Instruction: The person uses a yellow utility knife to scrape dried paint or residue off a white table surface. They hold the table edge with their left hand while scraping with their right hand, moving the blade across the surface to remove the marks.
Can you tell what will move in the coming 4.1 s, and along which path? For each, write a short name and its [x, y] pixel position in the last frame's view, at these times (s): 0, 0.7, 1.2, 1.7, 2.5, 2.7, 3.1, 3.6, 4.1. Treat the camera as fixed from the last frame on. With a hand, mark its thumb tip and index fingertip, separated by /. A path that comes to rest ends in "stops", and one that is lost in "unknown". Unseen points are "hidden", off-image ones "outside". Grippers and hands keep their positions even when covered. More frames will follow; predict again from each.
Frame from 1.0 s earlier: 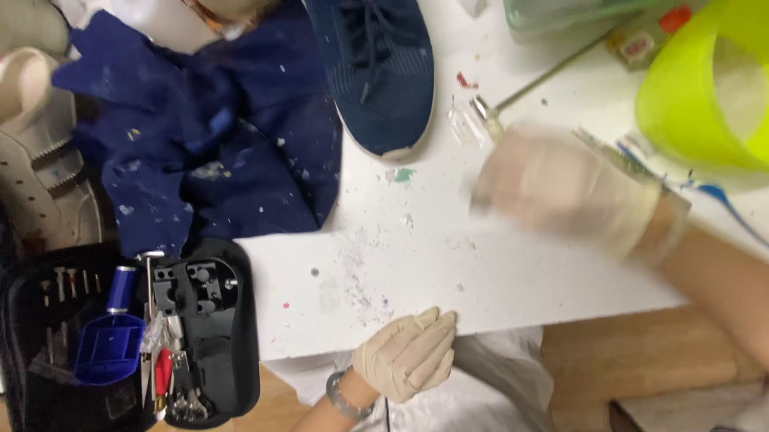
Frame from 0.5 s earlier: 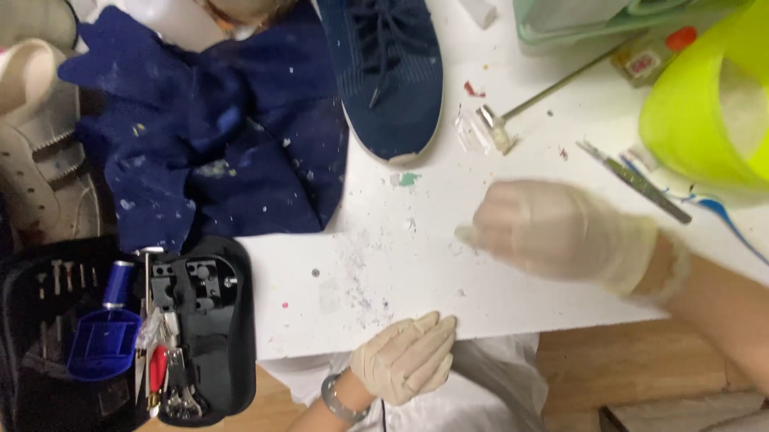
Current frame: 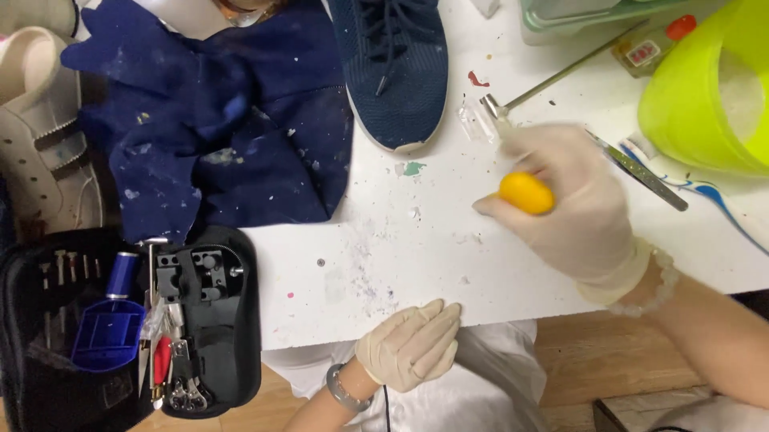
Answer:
yellow utility knife: [526, 192] [485, 114] hidden hidden hidden hidden hidden hidden hidden
left hand: [459, 346]/[455, 330] [446, 334]/[449, 314] [442, 349]/[449, 325] [455, 350]/[464, 328] [450, 352]/[459, 328] [451, 353]/[461, 328] [451, 353]/[458, 328] [453, 364]/[462, 343] [445, 366]/[455, 345]
right hand: [478, 199]/[499, 144] [452, 96]/[478, 115] [476, 80]/[491, 119] [467, 125]/[483, 151] [493, 108]/[511, 141] [500, 102]/[516, 135] [493, 111]/[511, 142] [516, 99]/[530, 127] [493, 112]/[502, 141]

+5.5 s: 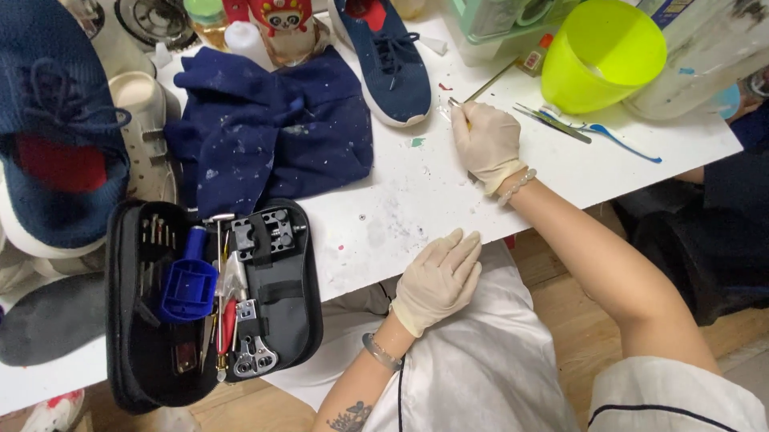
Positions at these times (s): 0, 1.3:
right hand: [453, 107]/[464, 128] [461, 95]/[471, 114]

